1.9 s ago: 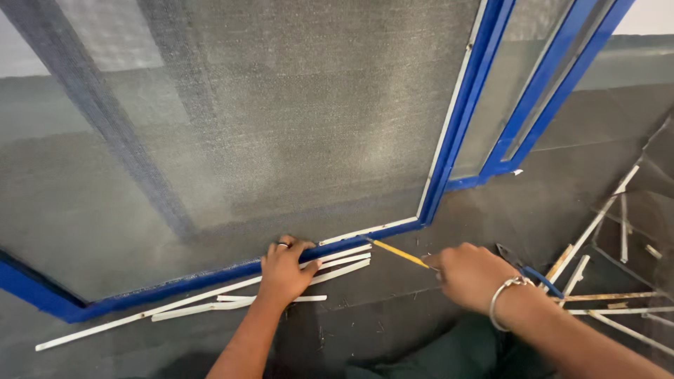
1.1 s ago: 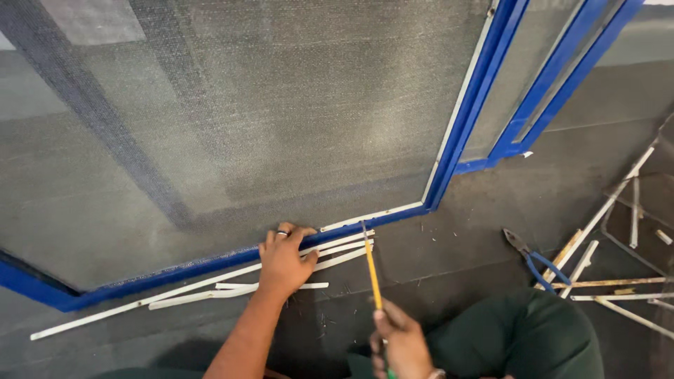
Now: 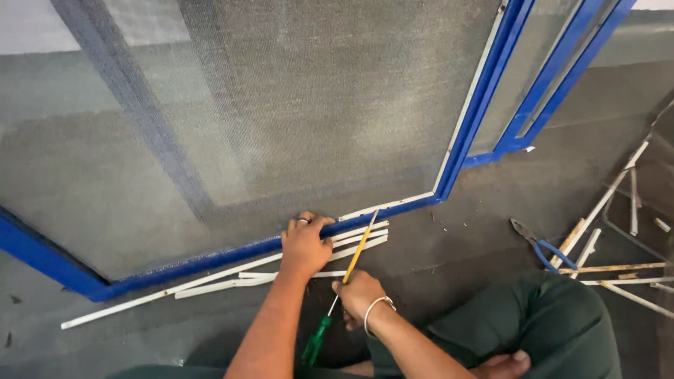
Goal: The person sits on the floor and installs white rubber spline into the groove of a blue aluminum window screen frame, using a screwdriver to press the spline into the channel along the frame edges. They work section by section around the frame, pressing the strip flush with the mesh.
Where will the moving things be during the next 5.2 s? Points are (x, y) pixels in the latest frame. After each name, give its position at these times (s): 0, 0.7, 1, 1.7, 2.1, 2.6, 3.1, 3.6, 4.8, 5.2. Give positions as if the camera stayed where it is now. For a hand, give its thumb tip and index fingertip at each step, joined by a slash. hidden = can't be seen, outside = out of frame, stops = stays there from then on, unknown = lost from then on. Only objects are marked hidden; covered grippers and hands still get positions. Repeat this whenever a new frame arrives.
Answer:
screwdriver with green handle and yellow shaft: (343, 284) (344, 285) (342, 283) (342, 282) (349, 282) (346, 285) (346, 286) (434, 275) (452, 229) (447, 235)
left hand: (330, 240)/(331, 221) (336, 242)/(328, 222) (329, 243)/(320, 221) (317, 243)/(314, 221) (322, 242)/(318, 222) (322, 241)/(318, 220) (323, 245)/(319, 222) (327, 244)/(321, 224) (318, 247)/(318, 240) (315, 247)/(314, 240)
right hand: (334, 283)/(342, 292) (334, 290)/(346, 306) (338, 287)/(339, 294) (330, 294)/(335, 303) (336, 293)/(338, 301) (334, 294)/(336, 305) (338, 286)/(331, 297) (444, 311)/(438, 283) (489, 236)/(475, 223) (481, 240)/(472, 232)

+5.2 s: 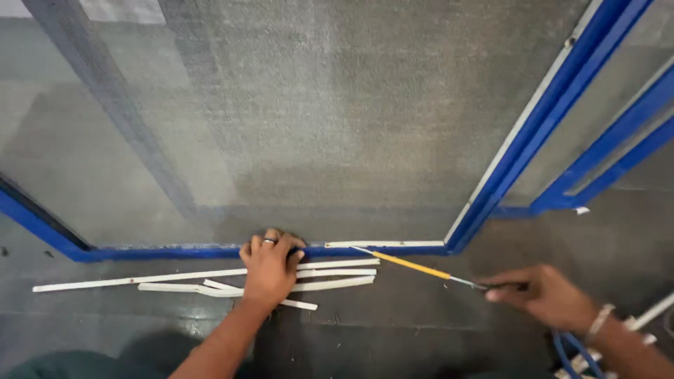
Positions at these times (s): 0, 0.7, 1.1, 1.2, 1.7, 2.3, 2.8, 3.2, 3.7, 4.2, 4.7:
screwdriver with green handle and yellow shaft: (448, 277) (435, 292) (441, 256) (443, 259) (438, 273) (435, 271) (439, 258) (433, 265) (450, 263) (567, 219) (514, 204)
left hand: (299, 253)/(300, 245) (295, 256)/(296, 249) (296, 256)/(298, 247) (297, 257)/(298, 249) (296, 255)/(297, 248) (296, 259)/(298, 251) (299, 256)/(299, 248) (298, 258)/(296, 249) (308, 251)/(306, 240) (334, 242)/(326, 227) (326, 236)/(320, 221)
right hand: (484, 295)/(477, 281) (463, 316)/(454, 303) (489, 273)/(479, 261) (485, 273)/(480, 262) (470, 293)/(458, 275) (469, 289)/(463, 273) (473, 272)/(467, 255) (453, 267)/(483, 240) (489, 271)/(492, 258) (505, 233)/(510, 224) (460, 228)/(471, 211)

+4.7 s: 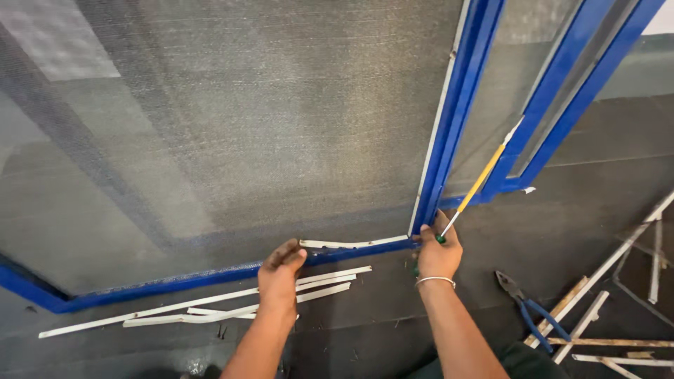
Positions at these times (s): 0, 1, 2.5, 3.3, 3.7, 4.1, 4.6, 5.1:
screwdriver with green handle and yellow shaft: (469, 198) (461, 196) (404, 244) (284, 268) (281, 267) (285, 266) (286, 247) (288, 261)
short white strip: (332, 244) (332, 235) (350, 329) stops
left hand: (303, 255)/(297, 243) (331, 242)/(332, 239) (357, 295)/(338, 258) (263, 275)/(257, 270) (260, 274)/(254, 271) (267, 272)/(261, 269) (272, 247)/(267, 245) (270, 267)/(268, 261)
right hand: (426, 227)/(434, 210) (417, 225)/(428, 208) (418, 234)/(397, 227) (460, 219)/(458, 218) (455, 217)/(448, 217) (452, 219)/(439, 217) stops

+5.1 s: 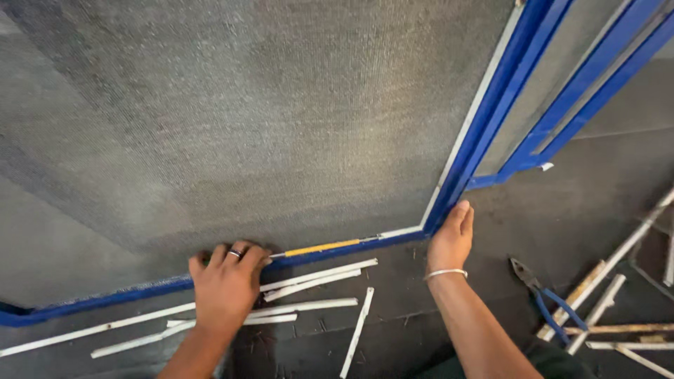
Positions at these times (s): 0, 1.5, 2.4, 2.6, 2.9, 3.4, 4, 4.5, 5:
screwdriver with green handle and yellow shaft: (284, 254) (282, 247) (281, 236) (284, 258) (282, 249) (284, 257) (284, 239) (387, 207) (391, 196)
left hand: (265, 261)/(262, 255) (194, 261)/(178, 260) (192, 243)/(184, 245) (207, 268)/(197, 272) (199, 258)/(190, 258) (207, 263)/(199, 272) (198, 225)/(192, 236) (392, 157)/(370, 147) (387, 128)/(388, 121)
right hand: (466, 201)/(449, 201) (465, 202)/(450, 202) (464, 201)/(445, 204) (464, 203)/(447, 207) (465, 204)/(453, 203) (465, 204)/(447, 207) (464, 203)/(448, 210) (454, 203)/(447, 203) (447, 196)/(442, 196)

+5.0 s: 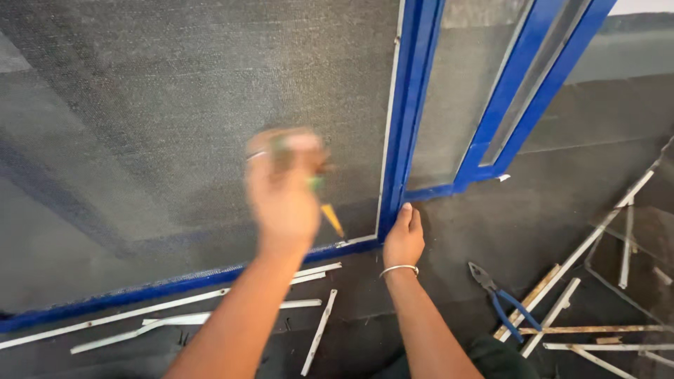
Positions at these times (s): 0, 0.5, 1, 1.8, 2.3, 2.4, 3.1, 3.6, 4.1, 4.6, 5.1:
screwdriver with green handle and yellow shaft: (319, 198) (319, 228) (320, 209) (361, 188) (383, 178) (375, 174) (388, 179) (383, 172) (378, 177) (385, 174) (395, 183)
blue-handled pliers: (498, 296) (498, 296) (498, 296) (498, 296) (493, 295) (504, 273) outside (502, 147) (399, 217) (460, 211) (459, 316)
left hand: (310, 141)/(315, 136) (338, 190)/(342, 227) (287, 121)/(288, 186) (393, 186)/(376, 200) (414, 182)/(394, 196) (408, 177)/(389, 193) (420, 192)/(399, 194) (415, 180)/(395, 182) (409, 171)/(393, 171) (419, 171)/(404, 172) (424, 195)/(403, 196)
right hand: (409, 207)/(408, 208) (387, 208)/(396, 200) (373, 208)/(383, 205) (386, 217)/(397, 203) (496, 300)/(508, 284) (496, 273)/(509, 262) (502, 139)/(495, 102) (483, 140)/(470, 106) (457, 148)/(452, 117) (467, 216)/(473, 201) (421, 176)/(421, 160)

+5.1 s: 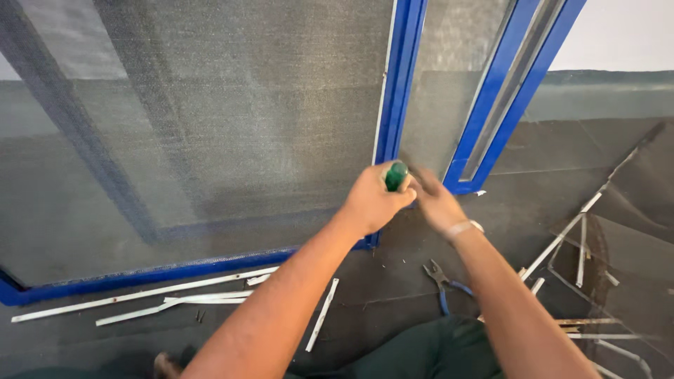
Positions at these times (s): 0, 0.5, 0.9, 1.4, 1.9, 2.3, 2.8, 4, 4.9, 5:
screwdriver with green handle and yellow shaft: (391, 184) (394, 258) (391, 319) (425, 278) (417, 283) (424, 291) (454, 294) stops
blue window screen frame with mesh: (187, 126) (187, 126) (187, 126) (187, 126) (187, 126) (187, 126) (187, 126) (181, 144) stops
left hand: (413, 194)/(397, 194) (419, 280)/(416, 273) (431, 374)/(437, 370) (440, 294)/(434, 273) (327, 259)/(320, 243) (350, 241)/(352, 234) (348, 234)/(344, 231) (301, 282)/(297, 283) (216, 299)/(222, 281) (220, 296)/(223, 285)
right hand: (410, 185)/(410, 174) (394, 207)/(381, 202) (377, 213)/(374, 213) (459, 315)/(448, 285) (436, 303)/(430, 280) (442, 307)/(430, 286) (483, 315)/(470, 290) (365, 224)/(380, 211) (324, 313)/(313, 276) (320, 308)/(314, 283)

